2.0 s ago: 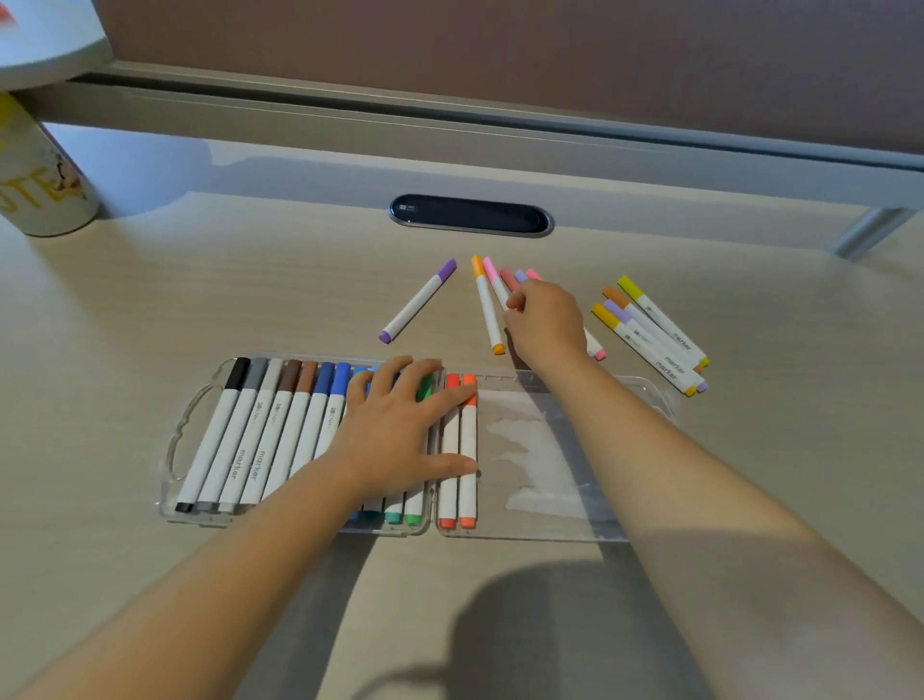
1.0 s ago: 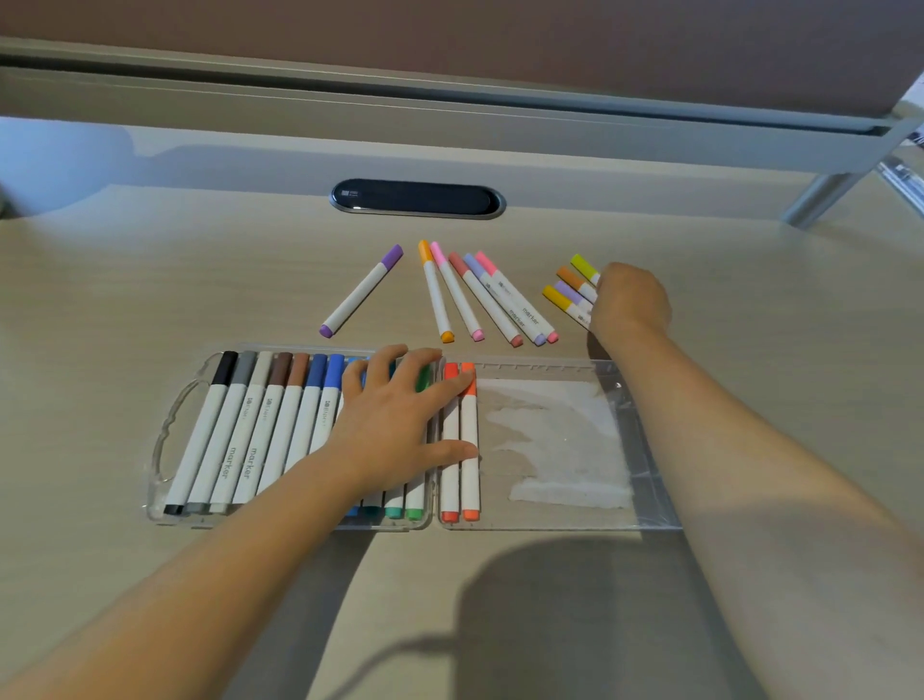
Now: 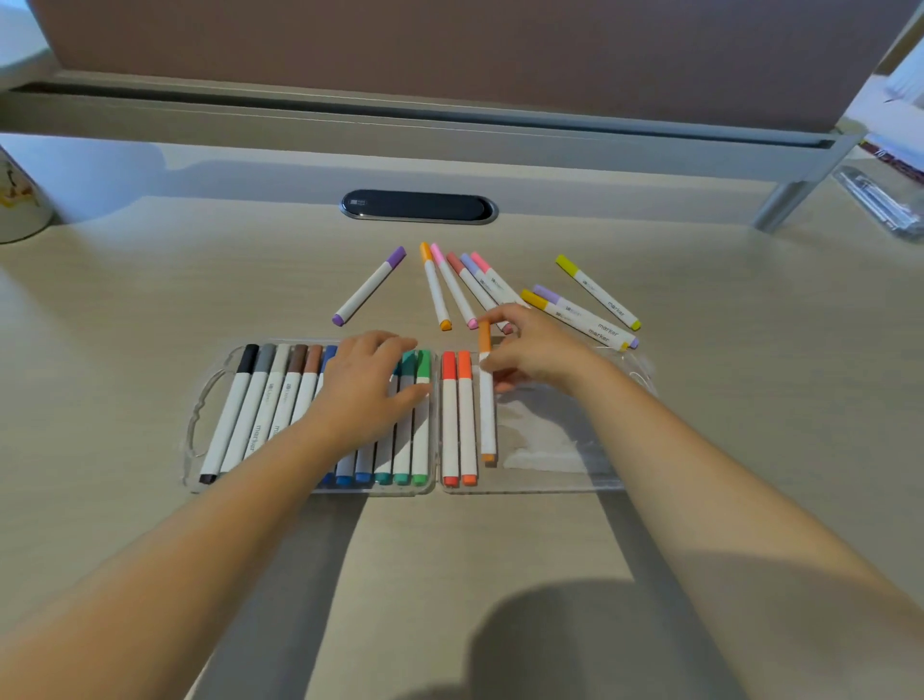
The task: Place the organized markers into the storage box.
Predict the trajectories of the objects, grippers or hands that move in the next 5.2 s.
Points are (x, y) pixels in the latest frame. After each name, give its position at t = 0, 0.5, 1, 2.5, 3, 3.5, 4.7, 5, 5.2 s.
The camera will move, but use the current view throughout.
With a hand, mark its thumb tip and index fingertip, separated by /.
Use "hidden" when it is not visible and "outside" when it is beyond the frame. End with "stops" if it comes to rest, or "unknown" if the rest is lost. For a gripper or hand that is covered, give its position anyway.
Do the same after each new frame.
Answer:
ochre-capped marker: (487, 394) (469, 412) stops
golden-yellow-capped marker: (575, 320) (575, 320) (575, 320) (575, 320) (575, 320) (550, 278) (421, 401) stops
lime-yellow-capped marker: (599, 293) (599, 293) (599, 293) (599, 293) (599, 293) (599, 293) (599, 293) (599, 293) (578, 258)
left hand: (425, 377)/(417, 329) (499, 417)/(489, 344) (411, 419)/(409, 341) (401, 416)/(399, 342) (480, 412)/(474, 343) (486, 406)/(476, 334) (512, 409)/(507, 340) (521, 403)/(514, 333) (520, 404)/(514, 334)
right hand: (482, 365)/(466, 332) (534, 326)/(518, 317) (446, 289)/(448, 276) (450, 330)/(438, 318) (572, 308)/(554, 304) (554, 282)/(556, 259) (593, 293)/(580, 278) (598, 290)/(591, 276) (595, 280)/(591, 264)

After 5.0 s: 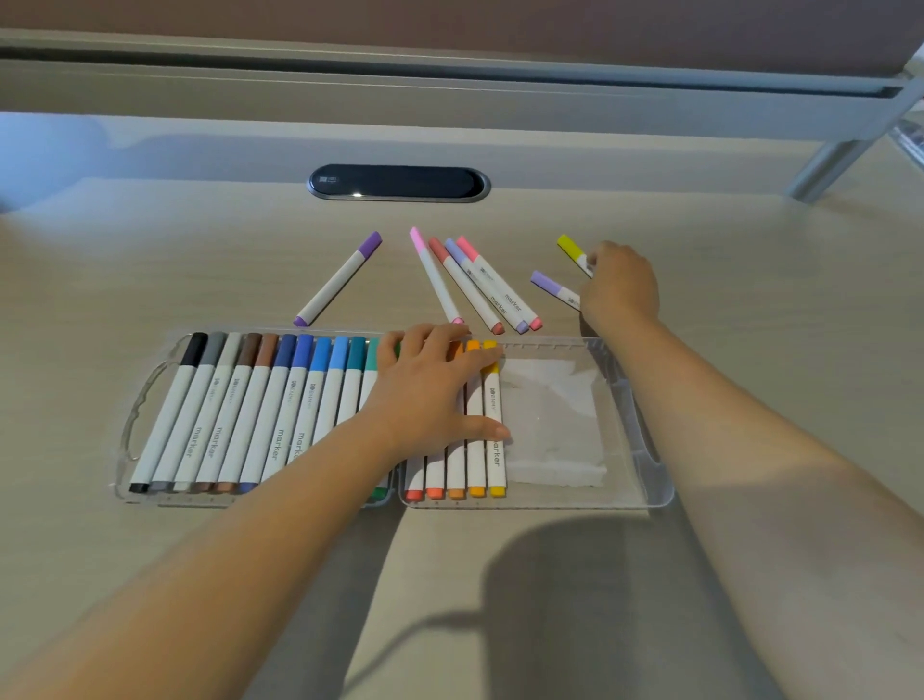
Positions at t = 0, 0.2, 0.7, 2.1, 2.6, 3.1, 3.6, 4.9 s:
lime-yellow-capped marker: (582, 260) (580, 253) (501, 339) (339, 453) stops
dusty-rose-capped marker: (466, 286) (466, 286) (466, 286) (466, 286) (458, 264) (419, 406) (418, 419) (418, 419)
hot-pink-capped marker: (500, 283) (500, 283) (500, 283) (500, 283) (500, 283) (500, 283) (500, 283) (439, 336)
left hand: (512, 421)/(505, 335) (511, 422)/(505, 336) (440, 421)/(432, 335) (398, 426)/(405, 333) (371, 377)/(360, 314) (347, 391)/(341, 337) (429, 403)/(423, 324) (382, 364)/(369, 294)
right hand: (607, 279)/(598, 262) (603, 268)/(598, 247) (499, 309)/(502, 253) (475, 308)/(462, 236) (434, 292)/(464, 174) (406, 367)/(403, 332) (487, 292)/(475, 276) (452, 303)/(450, 244)

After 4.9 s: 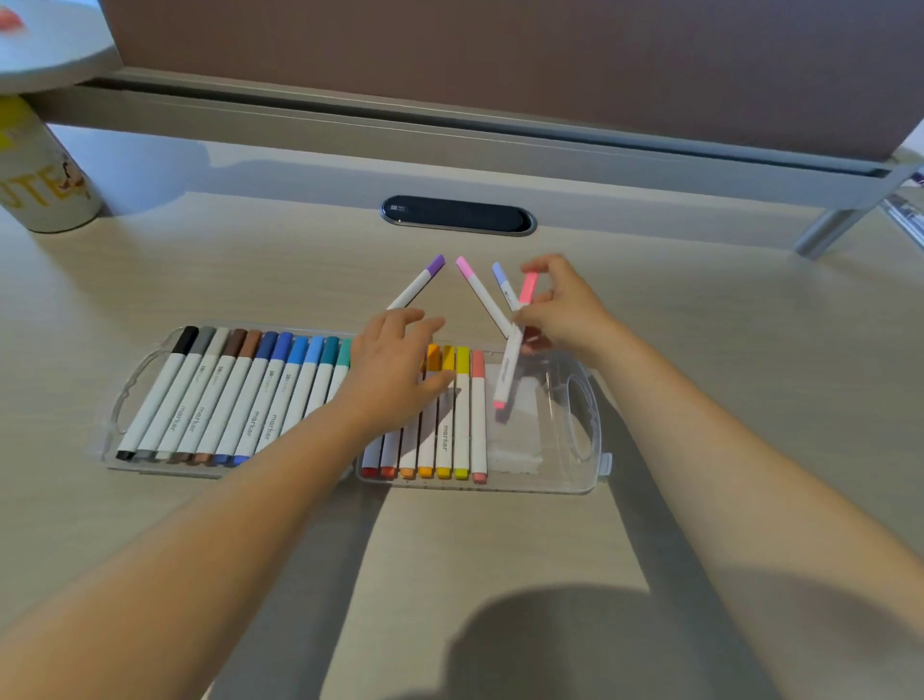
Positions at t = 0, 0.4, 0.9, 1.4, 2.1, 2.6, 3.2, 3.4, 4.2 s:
hot-pink-capped marker: (514, 341) (496, 418) (427, 409) stops
light-pink-capped marker: (485, 297) (485, 297) (485, 297) (482, 271) (454, 394) (458, 417) stops
periwinkle-capped marker: (508, 292) (508, 292) (508, 292) (508, 292) (508, 292) (508, 292) (491, 292) (492, 287) (467, 384)
left hand: (454, 364)/(444, 305) (448, 385)/(439, 328) (506, 413)/(501, 342) (464, 410)/(461, 338) (391, 384)/(380, 332) (458, 392)/(447, 329) (461, 405)/(452, 336) (461, 406)/(452, 337) (431, 378)/(409, 315)
right hand: (515, 318)/(514, 269) (502, 371)/(487, 337) (517, 308)/(503, 292) (492, 291)/(495, 251) (445, 367)/(445, 331) (512, 313)/(504, 291) (520, 302)/(514, 279) (511, 293)/(513, 263) (472, 353)/(463, 314)

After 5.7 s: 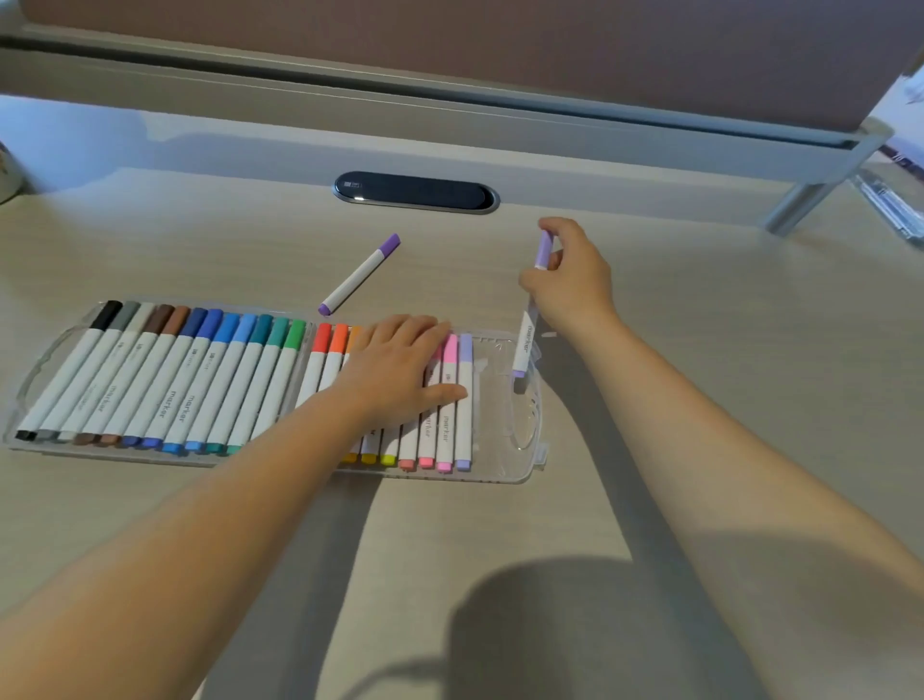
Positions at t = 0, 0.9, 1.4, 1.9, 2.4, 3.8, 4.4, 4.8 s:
clear plastic marker case: (289, 390) (289, 390) (289, 390) (289, 390) (289, 390) (42, 428) outside outside
lavender-capped marker: (531, 306) (197, 412) (197, 412) (197, 412) (197, 412) (197, 412) hidden hidden
purple-capped marker: (360, 274) (360, 274) (355, 275) (391, 267) (346, 374) (280, 365) hidden hidden
left hand: (465, 381)/(453, 314) (456, 427)/(444, 337) (319, 411)/(331, 326) (331, 408)/(315, 315) (285, 371)/(256, 303) (280, 459)/(251, 372) outside outside
right hand: (523, 267)/(538, 215) (487, 311)/(477, 301) (354, 281)/(346, 255) (391, 282)/(400, 221) (350, 343)/(360, 302) (315, 260)/(305, 295) outside outside

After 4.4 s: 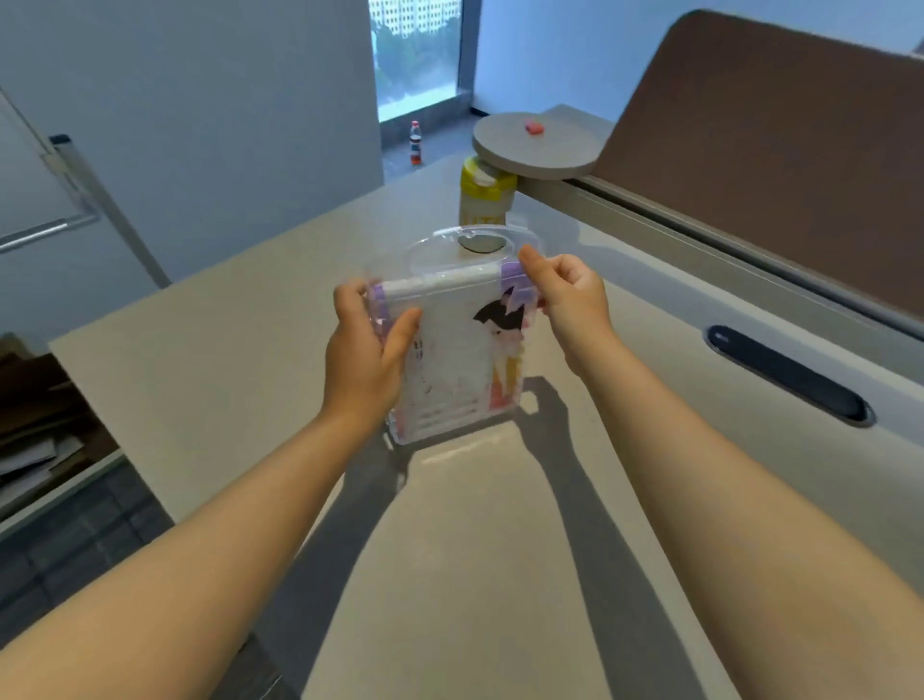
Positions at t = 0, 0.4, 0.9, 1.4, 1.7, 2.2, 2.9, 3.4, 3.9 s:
clear plastic marker case: (453, 343) (424, 365) (427, 388) (417, 346) (401, 320) (392, 308) (118, 229) outside outside
left hand: (410, 299)/(380, 277) (378, 278)/(365, 282) (389, 309)/(378, 319) (370, 250)/(356, 251) (356, 219)/(343, 187) (318, 197)/(313, 184) outside outside outside
right hand: (519, 245)/(527, 277) (456, 269)/(457, 290) (452, 311)/(451, 322) (437, 246)/(444, 215) (426, 224)/(431, 201) (403, 194)/(415, 162) (172, 237)/(204, 227) outside outside

